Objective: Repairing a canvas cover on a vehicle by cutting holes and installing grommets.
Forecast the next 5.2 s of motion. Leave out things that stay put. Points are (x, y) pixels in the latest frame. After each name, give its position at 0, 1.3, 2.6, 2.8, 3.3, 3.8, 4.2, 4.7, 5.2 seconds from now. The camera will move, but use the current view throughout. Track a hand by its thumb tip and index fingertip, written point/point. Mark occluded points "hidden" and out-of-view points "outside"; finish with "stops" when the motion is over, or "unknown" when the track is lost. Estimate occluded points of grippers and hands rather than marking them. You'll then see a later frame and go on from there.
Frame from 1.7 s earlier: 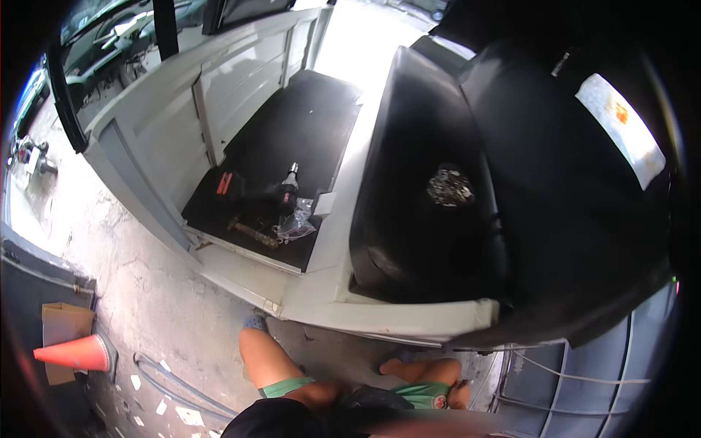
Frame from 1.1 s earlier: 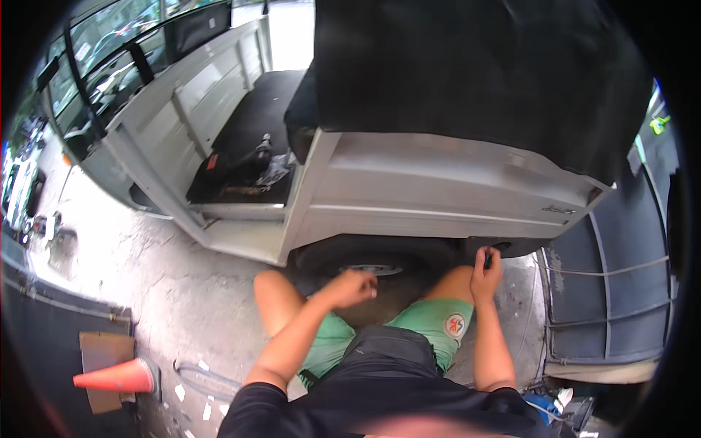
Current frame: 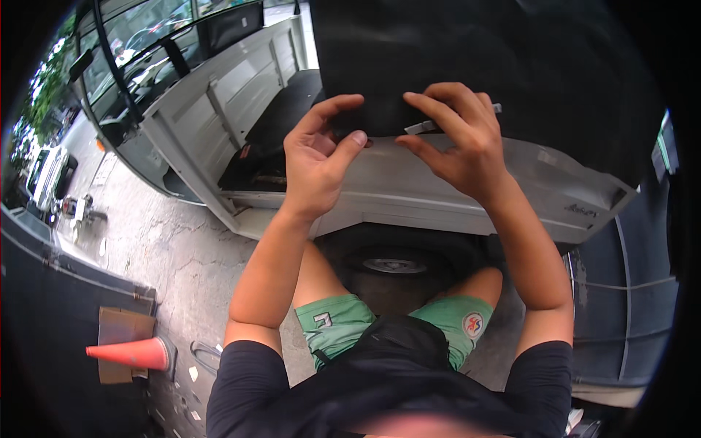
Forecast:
black canvas cover: (482, 60) (476, 52) (435, 84) (434, 84) (434, 84) (428, 81) (427, 84) (453, 79) (433, 83)
silver and blue utility knife: (449, 120) (442, 87) (430, 135) (431, 135) (431, 137) hidden hidden hidden (453, 132)
left hand: (371, 133)/(359, 97) (390, 100)/(382, 77) (380, 111)/(391, 115) (379, 111)/(391, 114) (380, 110)/(391, 116) (377, 112)/(389, 117) (382, 116)/(390, 120) (396, 123)/(394, 125) (380, 114)/(387, 117)
right hand: (411, 136)/(415, 95) (411, 99)/(410, 79) (413, 118)/(409, 108) (415, 115)/(407, 105) (413, 120)/(408, 112) (414, 121)/(413, 120) (411, 122)/(406, 120) (414, 134)/(418, 116) (430, 123)/(425, 112)

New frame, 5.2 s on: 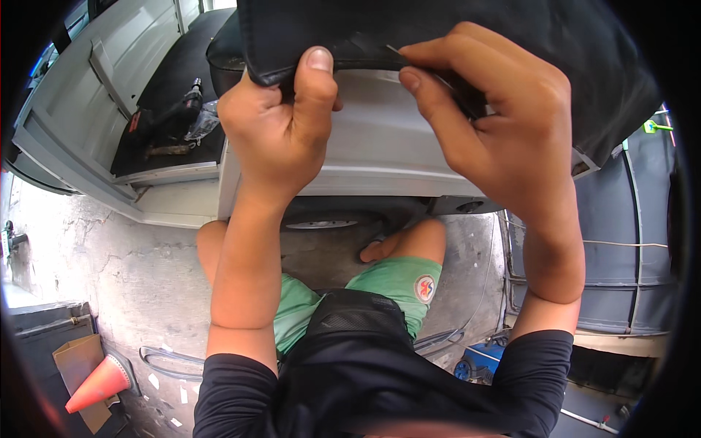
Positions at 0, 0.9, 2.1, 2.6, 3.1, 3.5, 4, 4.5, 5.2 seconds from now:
black canvas cover: (482, 16) (548, 39) (487, 44) (487, 62) (486, 63) (507, 74) (504, 10) (510, 9) (490, 43)
silver and blue utility knife: (460, 96) hidden (408, 162) (376, 152) (376, 143) (379, 157) (413, 132) (392, 154) (367, 145)
left hand: (325, 50)/(332, 56) (341, 60)/(334, 67) (327, 25)/(321, 32) (314, 21)/(317, 24) (314, 29)/(317, 17) (330, 40)/(324, 27) (329, 42)/(316, 24) (367, 19)/(339, 6) outside/(320, 0)
right hand: (417, 73)/(414, 56) (380, 80)/(403, 53) (400, 78)/(396, 88) (369, 56)/(369, 70) (363, 50)/(363, 62) (383, 36)/(385, 61) (361, 38)/(357, 51) (342, 32)/(344, 42) (355, 53)/(336, 62)

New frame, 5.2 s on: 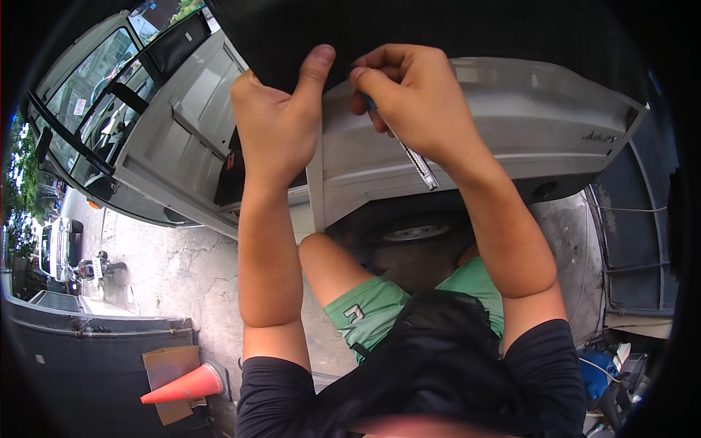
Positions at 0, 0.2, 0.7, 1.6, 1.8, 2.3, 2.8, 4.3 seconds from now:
black canvas cover: (444, 24) (447, 31) (442, 41) (331, 48) (336, 48) (324, 50) (326, 56) (435, 42)
silver and blue utility knife: (396, 138) (392, 139) (396, 141) (397, 143) (408, 138) (399, 139) (403, 142) (458, 152)
left hand: (329, 46)/(322, 51) (342, 48)/(334, 51) (339, 47)/(330, 45) (334, 82)/(327, 74) (332, 84)/(324, 78) (333, 88)/(322, 81) (331, 92)/(324, 81) (341, 92)/(343, 87)
right hand: (359, 76)/(357, 85) (356, 73)/(358, 82) (354, 79)/(356, 86) (373, 78)/(370, 87) (368, 80)/(378, 93) (359, 91)/(363, 103) (356, 89)/(367, 97) (399, 108)/(403, 96)

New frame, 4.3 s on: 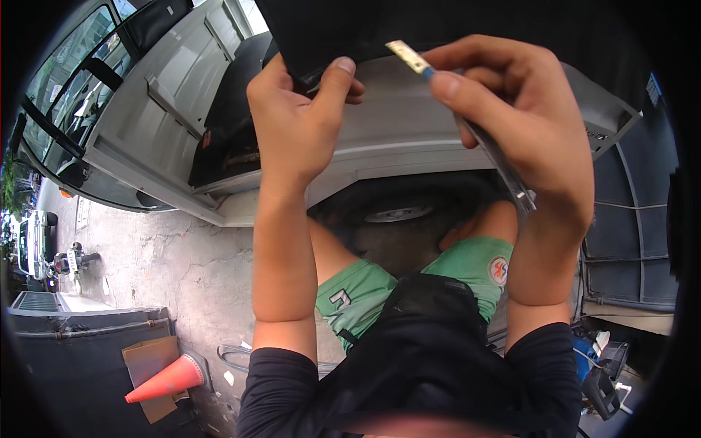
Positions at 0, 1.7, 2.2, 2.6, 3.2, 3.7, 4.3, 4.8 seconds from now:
black canvas cover: (455, 20) outside outside outside outside outside outside outside
silver and blue utility knife: (476, 131) hidden hidden (557, 146) (462, 40) (474, 21) (474, 140) (370, 242)
left hand: (347, 59)/(348, 54) (349, 60)/(391, 20) (385, 40)/(388, 24) (327, 44)/(364, 27) (389, 67)/(365, 36) (380, 34)/outside (380, 133)/(356, 102) (355, 229)/(350, 220)
right hand: (422, 77)/(417, 68) (584, 376)/(569, 384) (586, 373)/(572, 386) (632, 133)/(539, 118) (418, 56)/(402, 17) (434, 28)/outside (451, 136)/(418, 98) (368, 244)/(357, 234)

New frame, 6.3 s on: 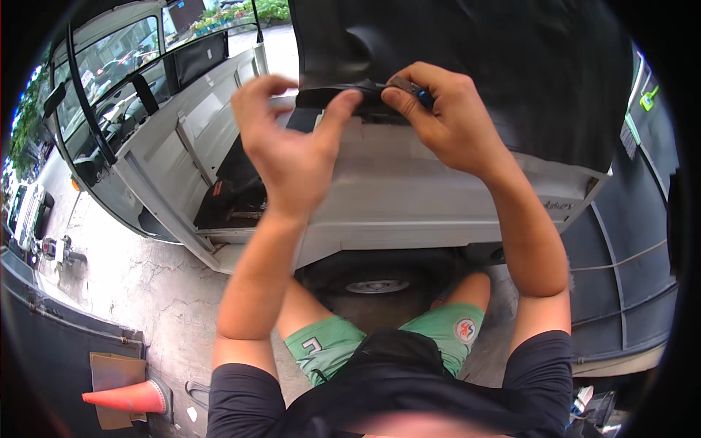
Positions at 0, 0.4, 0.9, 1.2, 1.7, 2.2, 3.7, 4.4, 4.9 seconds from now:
black canvas cover: (460, 49) (459, 43) (439, 47) (440, 50) (436, 56) (430, 61) (432, 74) (433, 77) (431, 94)
silver and blue utility knife: (427, 101) (416, 103) (420, 95) (418, 97) (410, 110) (401, 126) (385, 122) (386, 122) (397, 168)
left hand: (356, 101)/(318, 89) (368, 102)/(321, 84) (348, 112)/(341, 104) (356, 108)/(344, 102) (362, 107)/(348, 101) (366, 111)/(349, 104) (371, 118)/(360, 111) (368, 118)/(356, 112) (359, 127)/(354, 115)
right hand: (392, 101)/(400, 92) (384, 103)/(394, 102) (381, 101)/(393, 104) (385, 106)/(392, 98) (406, 110)/(390, 91) (411, 130)/(388, 99) (402, 137)/(385, 116) (417, 145)/(400, 125) (399, 164)/(398, 139)

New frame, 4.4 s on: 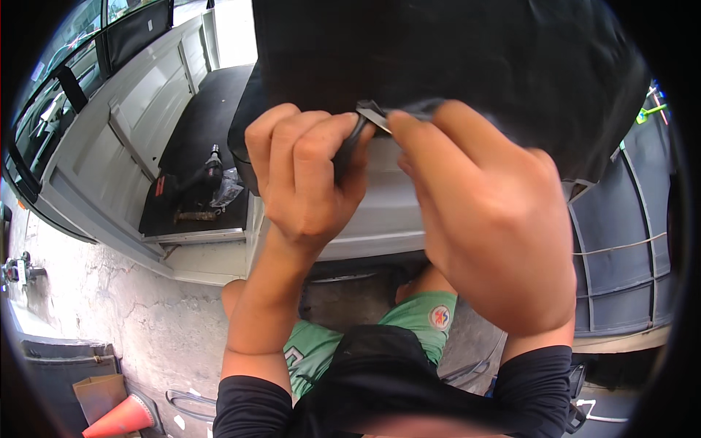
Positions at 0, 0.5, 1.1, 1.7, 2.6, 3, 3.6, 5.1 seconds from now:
black canvas cover: (444, 60) (452, 86) (427, 108) (421, 111) (412, 125) (401, 119) (383, 115) (382, 112)
silver and blue utility knife: (394, 134) (403, 201) (371, 203) (351, 185) (348, 216) (333, 225) (300, 222) (338, 209)
left hand: (359, 118)/(347, 114) (347, 134)/(342, 117) (346, 153)/(333, 138) (333, 149)/(330, 135) (316, 176)/(323, 168) (293, 188)/(304, 181) (277, 196)/(277, 186) (306, 161)/(311, 157)
right hand: (438, 174)/(418, 142) (407, 196)/(406, 157) (373, 203)/(387, 165) (351, 191)/(370, 159) (345, 220)/(361, 188) (334, 238)/(347, 211) (318, 260)/(325, 234) (335, 220)/(350, 198)

